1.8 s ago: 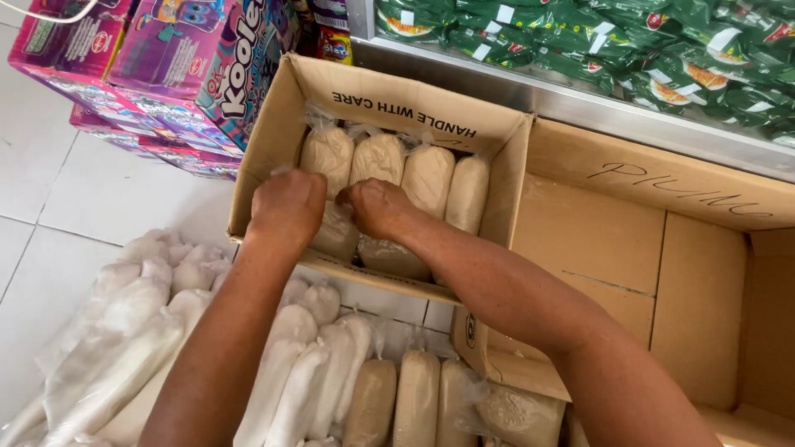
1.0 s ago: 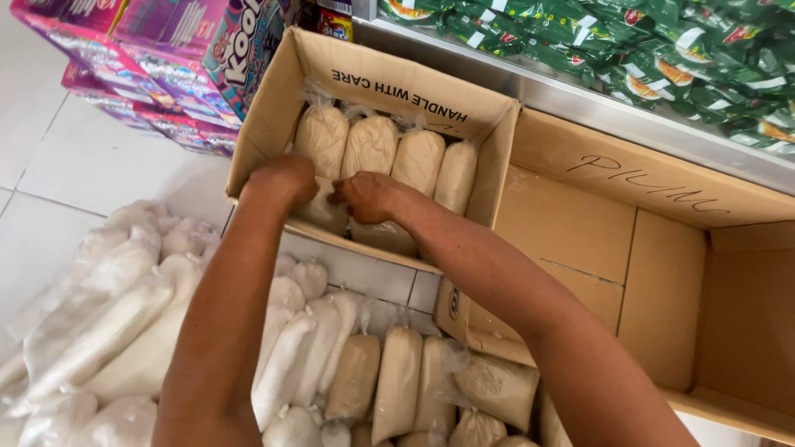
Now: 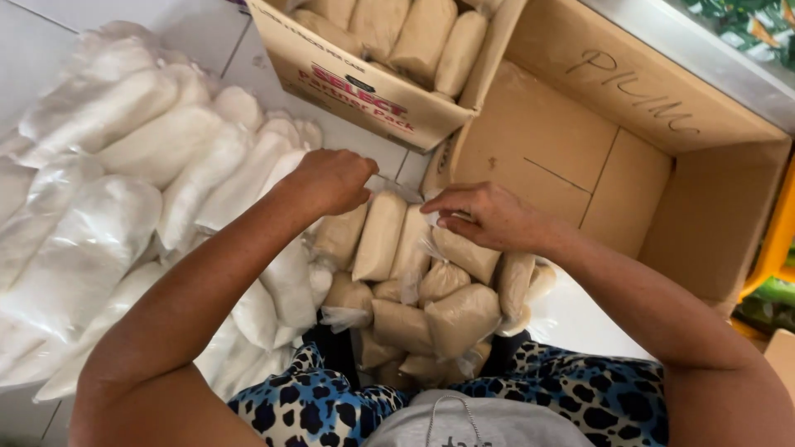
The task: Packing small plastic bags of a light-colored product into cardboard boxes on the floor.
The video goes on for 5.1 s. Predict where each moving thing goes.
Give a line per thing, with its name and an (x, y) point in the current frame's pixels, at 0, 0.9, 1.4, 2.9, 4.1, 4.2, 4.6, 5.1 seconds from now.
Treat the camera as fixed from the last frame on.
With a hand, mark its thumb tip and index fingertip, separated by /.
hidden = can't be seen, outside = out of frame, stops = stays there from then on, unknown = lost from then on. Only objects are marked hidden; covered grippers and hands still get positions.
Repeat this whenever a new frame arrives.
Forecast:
tan plastic bag of sugar: (470, 252) (468, 241) (481, 244) (457, 129) (369, 84) stops
left hand: (366, 199)/(369, 178) (439, 221)/(415, 214) (453, 240)/(448, 233) (462, 130)/(444, 87) (350, 67)/(345, 52) (350, 77)/(344, 61) (343, 62)/(349, 51) (348, 69)/(353, 65)
right hand: (441, 228)/(422, 213) (504, 273)/(498, 243) (489, 273)/(488, 214) (471, 161)/(467, 108) (377, 81)/(377, 62) (380, 91)/(379, 77) (386, 80)/(387, 56) (400, 81)/(402, 80)

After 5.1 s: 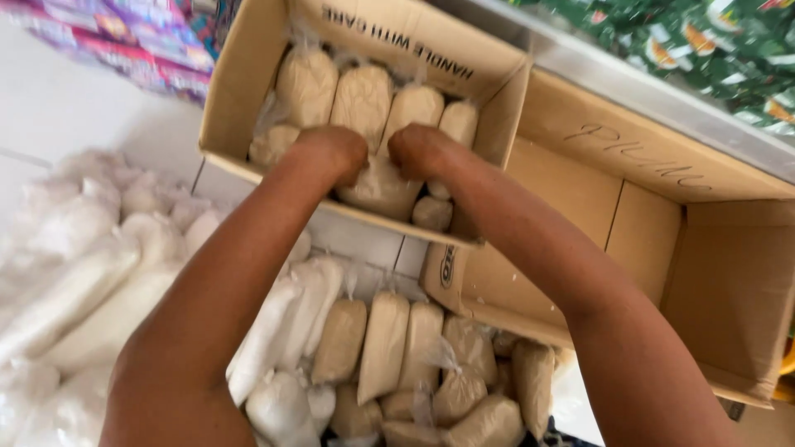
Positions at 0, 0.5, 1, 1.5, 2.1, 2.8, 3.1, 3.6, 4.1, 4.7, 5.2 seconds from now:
tan plastic bag of sugar: (379, 186) (387, 154) stops
tan plastic bag of sugar: (532, 382) (532, 382) (532, 382) (545, 346) (558, 373) (462, 320) (438, 249) (335, 42) (326, 41) (305, 61) (303, 64)
left hand: (353, 178)/(357, 169) (388, 250)/(392, 225) (422, 428)/(431, 402) outside/(442, 426) (472, 407)/(467, 398) (458, 362)/(450, 307) (430, 298)/(414, 237) (318, 56)/(286, 24) (306, 72)/(285, 28) (309, 104)/(306, 94) (316, 118)/(317, 109)
right hand: (405, 170)/(407, 167) (432, 185)/(426, 171) (548, 377)/(533, 355) (531, 365)/(564, 334) (574, 386)/(577, 357) (473, 347)/(463, 299) (451, 268)/(447, 217) (347, 44)/(346, 40) (334, 55)/(340, 53) (323, 78)/(341, 55) (346, 90)/(334, 17)

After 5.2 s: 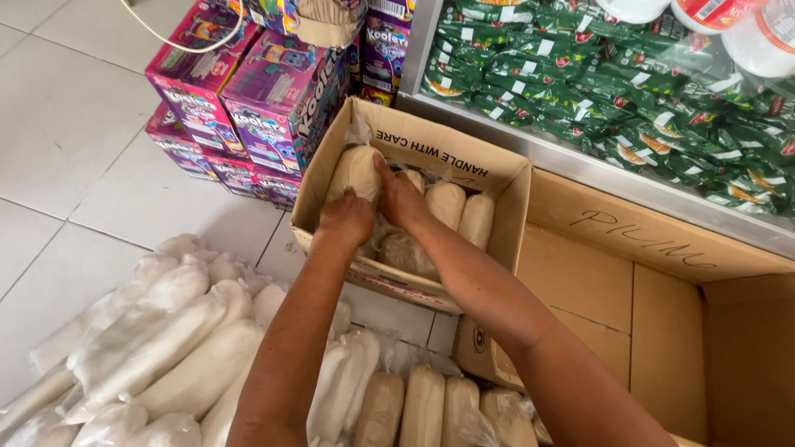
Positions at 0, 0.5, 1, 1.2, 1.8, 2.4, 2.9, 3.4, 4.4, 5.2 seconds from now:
tan plastic bag of sugar: (355, 178) (368, 173) (401, 188) stops
tan plastic bag of sugar: outside outside outside outside outside outside outside (530, 405) (488, 173) (430, 178)
left hand: (360, 216)/(360, 209) (371, 210)/(366, 202) (384, 200)/(384, 202) (442, 272)/(455, 262) outside outside outside outside/(509, 421) (476, 206)/(446, 174) (415, 201)/(399, 186)
right hand: (384, 196)/(379, 148) (425, 207)/(409, 189) (598, 361)/(577, 345) (585, 437)/(559, 410) outside outside (596, 440)/(552, 391) outside/(529, 401) (489, 207)/(485, 187) (435, 201)/(434, 191)

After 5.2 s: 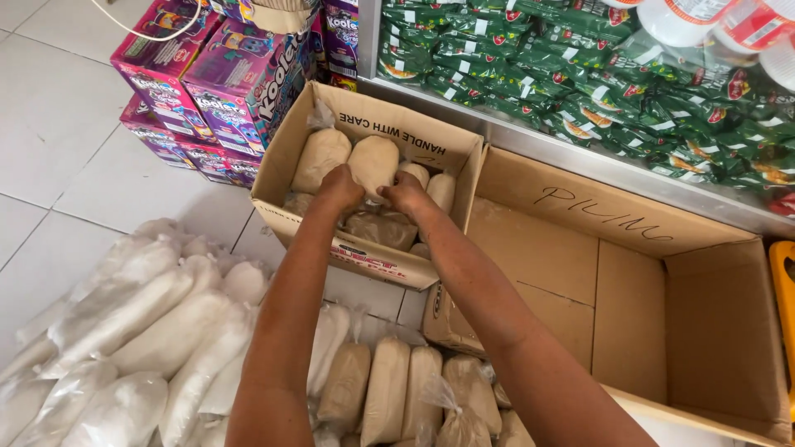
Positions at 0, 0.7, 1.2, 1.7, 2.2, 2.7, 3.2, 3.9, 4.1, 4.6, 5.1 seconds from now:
tan plastic bag of sugar: (543, 421) (543, 421) (543, 421) (543, 421) (543, 421) (543, 421) (543, 421) (543, 421) (543, 421) (525, 431) (489, 372)
left hand: (361, 189)/(348, 176) (357, 205)/(357, 198) (356, 218)/(358, 213) (359, 214)/(358, 210) (426, 238)/(438, 230) (438, 374)/(449, 372) (434, 393)/(442, 395) (432, 389)/(438, 390) (432, 391)/(437, 390) (457, 407)/(456, 407) (475, 375)/(489, 383)
right hand: (377, 187)/(380, 179) (382, 211)/(395, 195) (397, 210)/(395, 176) (402, 225)/(391, 188) (451, 260)/(442, 254) (525, 384)/(511, 364) (532, 412)/(512, 387) (525, 399)/(515, 393) (531, 403)/(518, 396) (537, 417)/(517, 409) (516, 417)/(492, 403)

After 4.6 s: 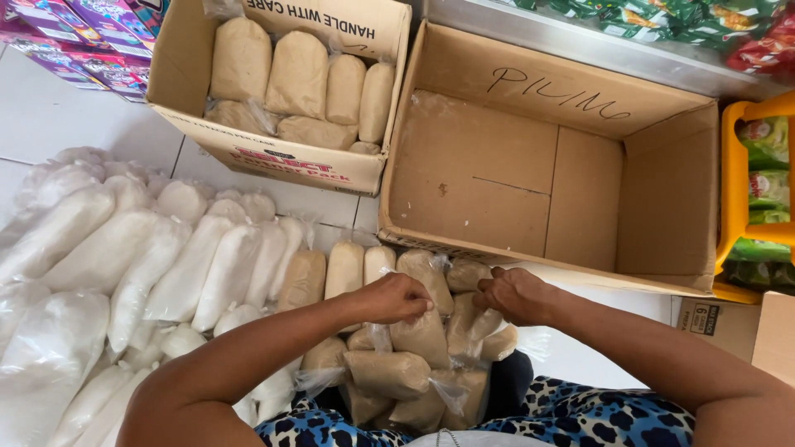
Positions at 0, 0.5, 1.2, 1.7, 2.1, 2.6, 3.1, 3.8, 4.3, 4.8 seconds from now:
tan plastic bag of sugar: (492, 320) (446, 268) (398, 184) (330, 40) (358, 73) (355, 80) stops
left hand: (427, 307)/(428, 307) (435, 274)/(454, 281) (398, 221)/(379, 169) (334, 56)/(321, 36) (347, 98)/(337, 62) (341, 109)/(342, 89) (346, 134)/(348, 125) (329, 140)/(338, 126) (333, 243)/(330, 238) (307, 280)/(301, 256)
right hand: (506, 307)/(487, 303) (475, 307)/(451, 297) (420, 217)/(418, 192) (349, 57)/(348, 59) (365, 99)/(382, 79) (380, 117)/(389, 92) (378, 124)/(381, 93) (367, 176)/(359, 162) (410, 279)/(402, 269) (346, 327)/(338, 312)

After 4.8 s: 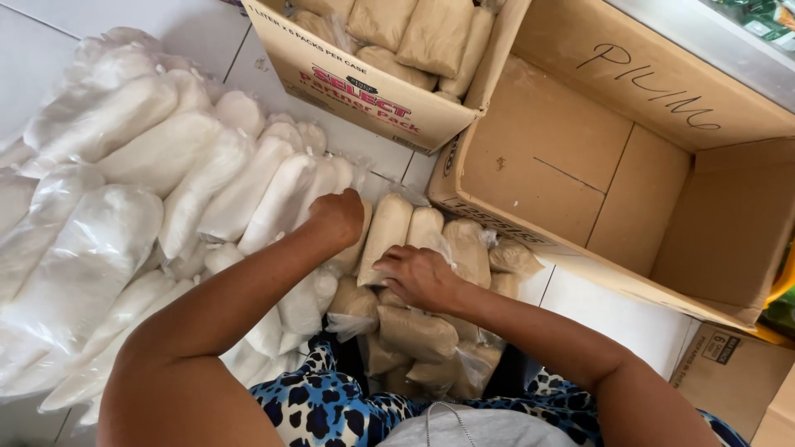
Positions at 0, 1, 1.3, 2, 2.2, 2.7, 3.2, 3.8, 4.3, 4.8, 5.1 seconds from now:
tan plastic bag of sugar: (352, 242) (355, 236) (350, 241) (352, 211) (354, 211) (401, 131) outside (298, 2) (294, 6) (320, 1) (320, 1)
left hand: (345, 231)/(341, 207) (353, 241)/(338, 222) (348, 235)/(330, 234) (364, 217)/(332, 175) (367, 210)/(349, 176) (385, 171)/(370, 126) (364, 3)/outside (355, 60)/(334, 60) (342, 63)/(334, 67) (365, 60)/(358, 30) (371, 173)/(363, 160)
right hand: (385, 285)/(378, 269) (371, 295)/(363, 295) (367, 247)/(340, 279) (363, 243)/(369, 215) (364, 243)/(366, 205) (400, 162)/(393, 137) outside (315, 41)/(306, 14) (335, 36)/(323, 15) (391, 41)/(376, 22) (473, 147)/(455, 137)

